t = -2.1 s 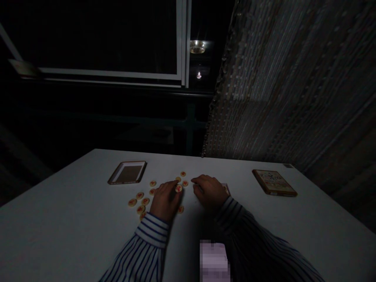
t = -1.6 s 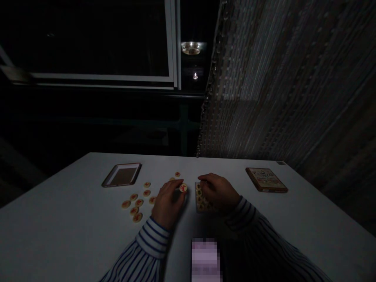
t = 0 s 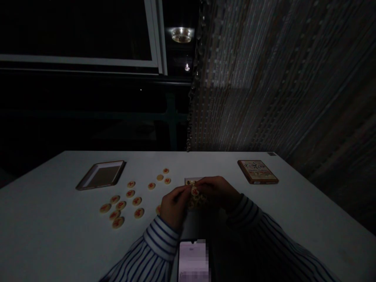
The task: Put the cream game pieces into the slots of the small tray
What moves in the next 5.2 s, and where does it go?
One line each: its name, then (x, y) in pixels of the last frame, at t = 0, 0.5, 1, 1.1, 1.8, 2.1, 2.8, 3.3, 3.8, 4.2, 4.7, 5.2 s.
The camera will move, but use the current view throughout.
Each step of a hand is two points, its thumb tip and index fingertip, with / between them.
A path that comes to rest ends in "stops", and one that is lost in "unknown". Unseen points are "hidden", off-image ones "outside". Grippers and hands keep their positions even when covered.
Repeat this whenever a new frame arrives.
right hand: (198, 188)/(194, 187) (197, 190)/(192, 190) (197, 189)/(192, 186) (197, 188)/(192, 186) (195, 188)/(192, 187) (196, 189)/(191, 187) (196, 189)/(192, 186) (193, 197)/(190, 188) (199, 195)/(195, 186) (206, 199)/(204, 191) (206, 203)/(206, 199) (206, 204)/(207, 199)

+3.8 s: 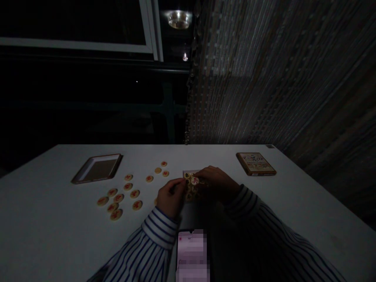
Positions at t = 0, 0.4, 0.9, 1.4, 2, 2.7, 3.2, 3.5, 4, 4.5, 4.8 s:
cream round game piece with red character: (195, 181) hidden hidden hidden hidden hidden hidden hidden hidden (206, 198) (206, 198)
left hand: (186, 182)/(186, 180) (187, 184)/(187, 182) (187, 185)/(187, 183) (187, 185)/(187, 183) (186, 185)/(187, 183) (187, 186)/(188, 184) (186, 185)/(187, 184) (186, 185)/(187, 183) (188, 186)/(189, 184) (177, 184)/(179, 180) (159, 188)/(160, 182)
right hand: (197, 187)/(193, 178) (204, 190)/(202, 183) (204, 195)/(205, 191) (204, 195)/(205, 191) (204, 196)/(205, 193) (203, 196)/(203, 194) (214, 187)/(208, 179) (213, 179)/(209, 176) (213, 178)/(208, 174) (212, 169)/(205, 165) (201, 172)/(195, 168)

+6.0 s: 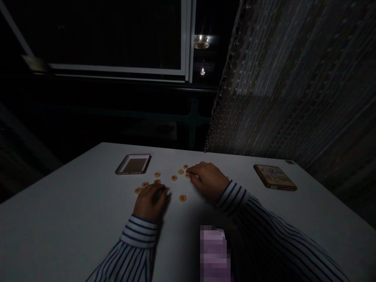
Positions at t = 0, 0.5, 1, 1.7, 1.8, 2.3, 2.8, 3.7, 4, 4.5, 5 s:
cream round game piece with red character: hidden hidden (166, 198) (166, 198) (166, 198) (165, 199) (165, 197) (167, 194) (170, 194) (176, 195) (186, 192)
left hand: (166, 192)/(166, 188) (167, 196)/(166, 190) (166, 198)/(165, 191) (166, 201)/(166, 194) (165, 201)/(165, 194) (165, 200)/(165, 194) (166, 197)/(165, 190) (168, 197)/(167, 189) (170, 197)/(169, 189) (176, 199)/(175, 189) (185, 195)/(184, 186)
right hand: (191, 175)/(186, 173) (177, 181)/(173, 179) (175, 189)/(172, 188) (177, 192)/(173, 189) (177, 191)/(173, 189) (176, 192)/(173, 190) (177, 192)/(173, 190) (179, 188)/(175, 187) (182, 185)/(178, 183) (191, 185)/(187, 183) (200, 182)/(195, 179)

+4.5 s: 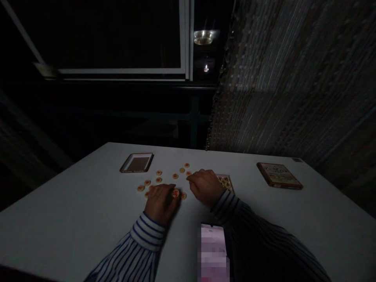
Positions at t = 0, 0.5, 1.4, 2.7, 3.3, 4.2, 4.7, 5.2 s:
cream round game piece with red character: (176, 193) (185, 190) (199, 179) (207, 184) stops
left hand: (176, 196)/(175, 187) (184, 193)/(184, 184) (200, 182)/(200, 173) (207, 187)/(206, 179) (210, 188)/(208, 181) (206, 186)/(208, 184) (207, 187)/(208, 185) (206, 184)/(205, 183)
right hand: (191, 183)/(187, 182) (199, 180)/(195, 177) (210, 178)/(205, 176) (211, 185)/(207, 182) (212, 184)/(208, 183) (212, 185)/(208, 184) (212, 185)/(208, 185) (213, 182)/(210, 181)

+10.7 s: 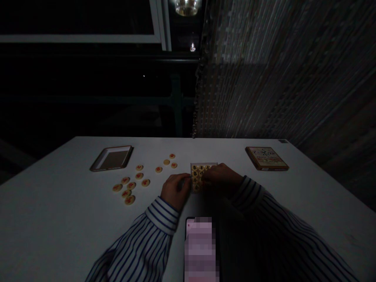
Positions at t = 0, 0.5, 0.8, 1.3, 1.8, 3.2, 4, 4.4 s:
left hand: (189, 180)/(190, 176) (189, 180)/(190, 176) (189, 180)/(190, 176) (189, 180)/(190, 176) (189, 180)/(190, 177) (189, 179)/(189, 176) (172, 167)/(171, 164) (149, 162)/(148, 159)
right hand: (206, 184)/(207, 183) (205, 185)/(207, 184) (205, 186)/(207, 184) (206, 187)/(206, 185) (206, 187)/(206, 186) (212, 169)/(211, 170) (218, 157)/(214, 156) (213, 161)/(207, 157)

